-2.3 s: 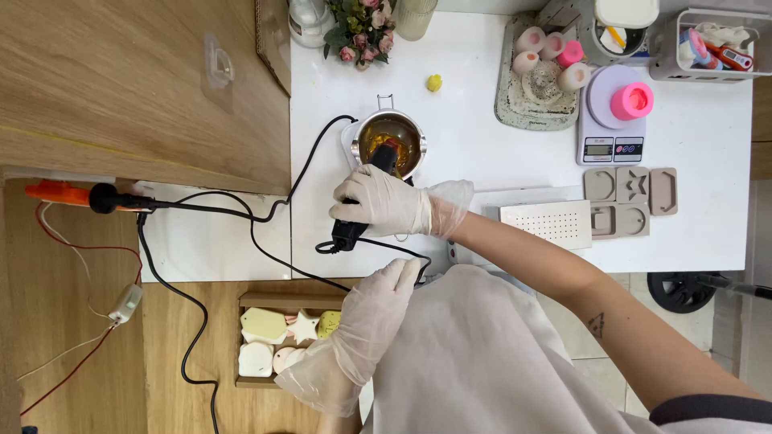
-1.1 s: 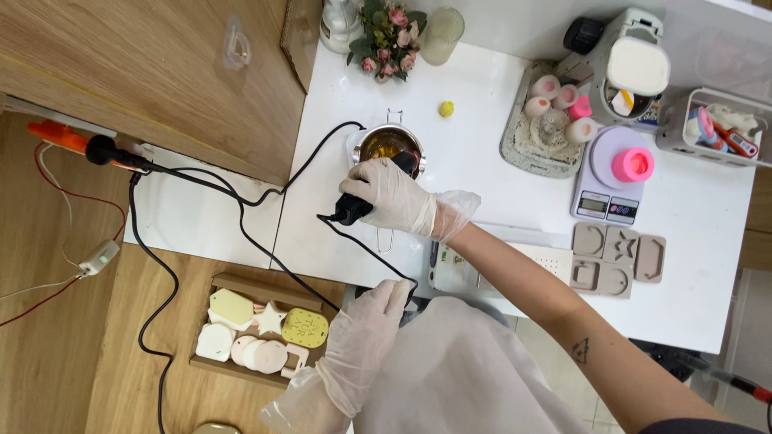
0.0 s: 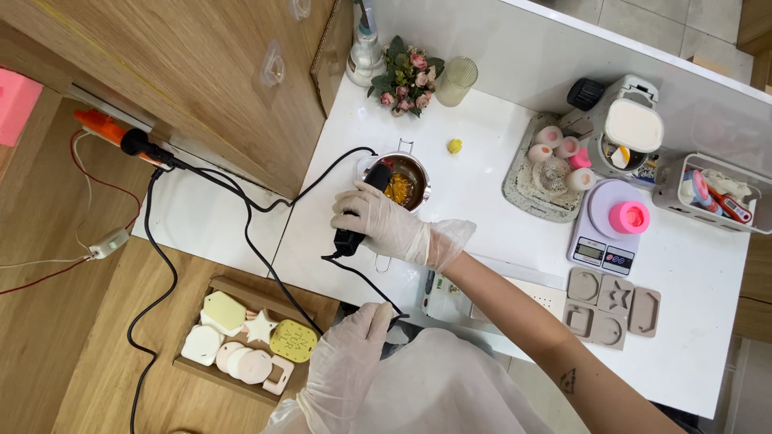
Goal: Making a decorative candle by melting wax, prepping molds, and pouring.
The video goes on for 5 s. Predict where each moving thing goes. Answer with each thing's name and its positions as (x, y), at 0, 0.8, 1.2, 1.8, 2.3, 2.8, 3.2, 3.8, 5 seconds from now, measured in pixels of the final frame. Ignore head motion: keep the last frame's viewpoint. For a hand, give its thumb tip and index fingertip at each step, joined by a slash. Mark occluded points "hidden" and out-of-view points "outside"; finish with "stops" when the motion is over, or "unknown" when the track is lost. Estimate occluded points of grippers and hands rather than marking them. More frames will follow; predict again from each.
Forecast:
black heat gun with red nozzle: (363, 209) (361, 211) (369, 208) (367, 208) (366, 206) (363, 206) (400, 202) (456, 160) (431, 157)
left hand: (384, 325)/(381, 313) (373, 336)/(380, 312) (377, 338)/(379, 320) (372, 341)/(379, 317) (376, 337)/(383, 311) (385, 333)/(384, 317) (388, 331)/(384, 320) (388, 342)/(398, 308) (402, 328)/(398, 317)
right hand: (359, 235)/(336, 227) (358, 238)/(337, 233) (364, 234)/(343, 228) (361, 234)/(342, 227) (365, 231)/(340, 224) (356, 233)/(338, 230) (383, 216)/(381, 207) (458, 155)/(482, 146) (429, 153)/(453, 135)

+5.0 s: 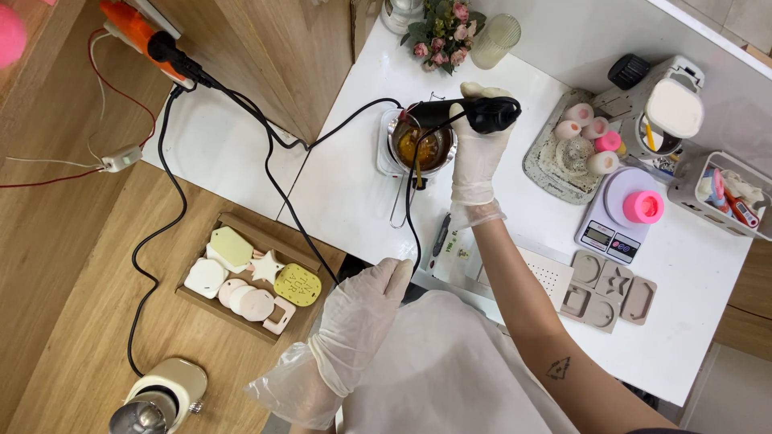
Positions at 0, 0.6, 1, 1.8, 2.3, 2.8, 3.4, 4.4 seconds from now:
black heat gun with red nozzle: (458, 115) (402, 73) (385, 65) (379, 66) (372, 84) (353, 107) (348, 133) (378, 218)
left hand: (400, 283)/(397, 272) (393, 272)/(388, 266) (382, 264)/(375, 260) (377, 263)/(372, 258) (375, 265)/(371, 258) (365, 275)/(363, 252) (361, 280)/(367, 250) (371, 328)/(391, 304)
right hand: (458, 109)/(487, 93) (383, 79)/(401, 33) (363, 76)/(371, 27) (363, 84)/(364, 35) (355, 97)/(352, 55) (344, 126)/(328, 86) (346, 155)/(325, 126) (378, 252)/(353, 246)

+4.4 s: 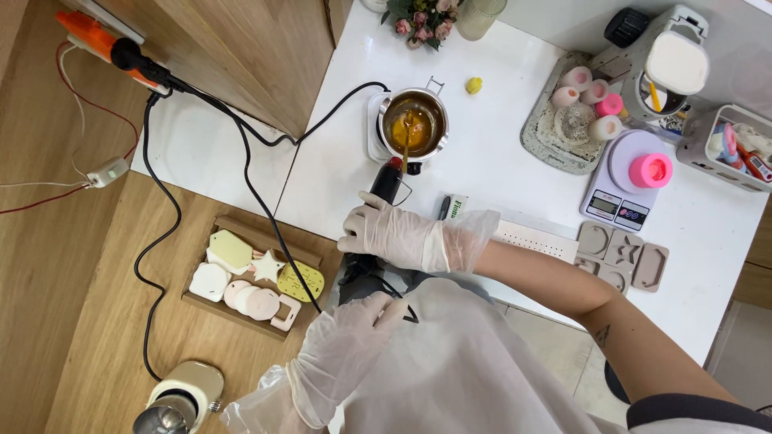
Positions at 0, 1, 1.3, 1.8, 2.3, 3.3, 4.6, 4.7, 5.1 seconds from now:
black heat gun with red nozzle: (374, 215) (362, 206) (371, 205) (446, 187) (489, 143) (456, 104) (464, 83) (463, 80) (481, 76)
left hand: (376, 327)/(394, 301) (379, 325)/(393, 303) (379, 325)/(394, 303) (390, 319)/(401, 296) (425, 298)/(419, 282) (413, 298)/(408, 277) (414, 297)/(408, 273) (412, 296)/(405, 270) (411, 294)/(403, 269)
right hand: (377, 248)/(351, 245) (366, 243)/(337, 237) (373, 242)/(344, 236) (428, 206)/(443, 181) (482, 148)/(512, 123) (448, 107)/(479, 80) (452, 82)/(484, 58) (451, 78)/(485, 50) (468, 73)/(500, 41)

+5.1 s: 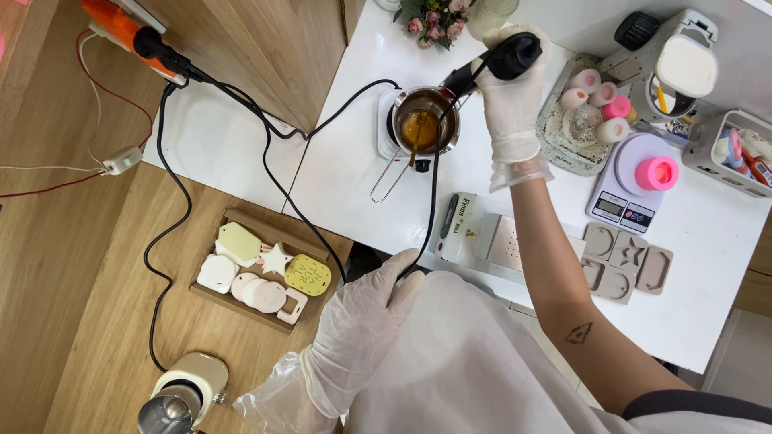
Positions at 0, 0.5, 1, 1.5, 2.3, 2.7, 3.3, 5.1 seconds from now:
black heat gun with red nozzle: (491, 68) (493, 83) (448, 147) (365, 229) (341, 214) (361, 199) (351, 179) (365, 189)
left hand: (417, 282)/(409, 258) (424, 279)/(417, 257) (391, 292)/(389, 279) (368, 282)/(371, 284) (376, 285)/(371, 287) (354, 260)/(356, 238) (386, 190)/(352, 164) (364, 173)/(348, 176)
right hand: (478, 64)/(511, 32) (475, 88)/(510, 50) (419, 179)/(426, 164) (360, 267)/(365, 269) (357, 250)/(351, 259) (376, 237)/(367, 243) (377, 214)/(357, 213) (743, 164)/(745, 164)

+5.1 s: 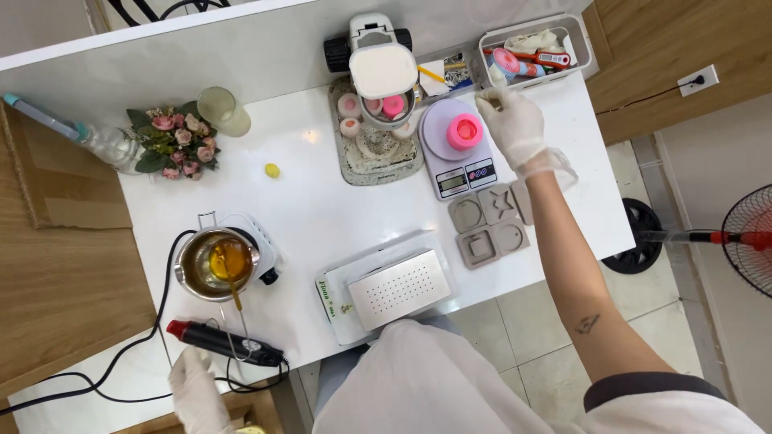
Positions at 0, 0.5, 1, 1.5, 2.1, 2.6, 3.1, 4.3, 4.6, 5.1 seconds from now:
yellow-handled palette knife: (434, 76) (426, 63) (437, 64) (479, 19) (210, 171) (165, 192) (162, 193) (144, 208) (135, 203) (143, 204)
right hand: (475, 104)/(480, 100) (432, 66)/(436, 58) (440, 66)/(444, 57) (473, 37)/(479, 25) (227, 184)/(205, 167) (165, 190)/(154, 190) (167, 194)/(151, 191) (159, 202)/(132, 207) (151, 199)/(123, 202) (158, 199)/(134, 207)

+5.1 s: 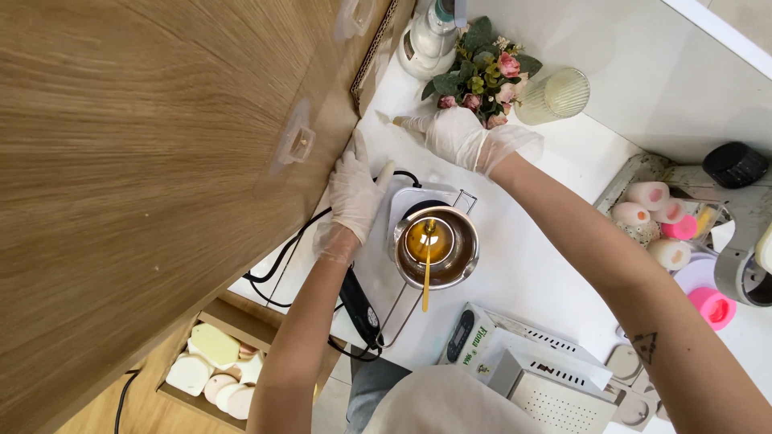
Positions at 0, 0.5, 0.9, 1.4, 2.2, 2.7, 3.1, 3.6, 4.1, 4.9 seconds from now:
yellow-handled palette knife: (399, 122) (391, 128) (416, 128) (531, 233) (468, 299) (493, 312) (462, 305) (462, 295) (458, 282) (451, 285)
left hand: (395, 166)/(353, 127) (397, 157)/(355, 119) (401, 163)/(355, 123) (358, 261)/(357, 249) (406, 308)/(433, 319) (406, 305)/(433, 313) stops
right hand: (421, 134)/(395, 121) (416, 138)/(391, 129) (431, 137)/(420, 124) (551, 246)/(528, 240) (481, 320)/(472, 294) (497, 335)/(496, 309) (466, 324)/(469, 307) (466, 312)/(470, 295) (461, 302)/(464, 284) (485, 313)/(459, 279)

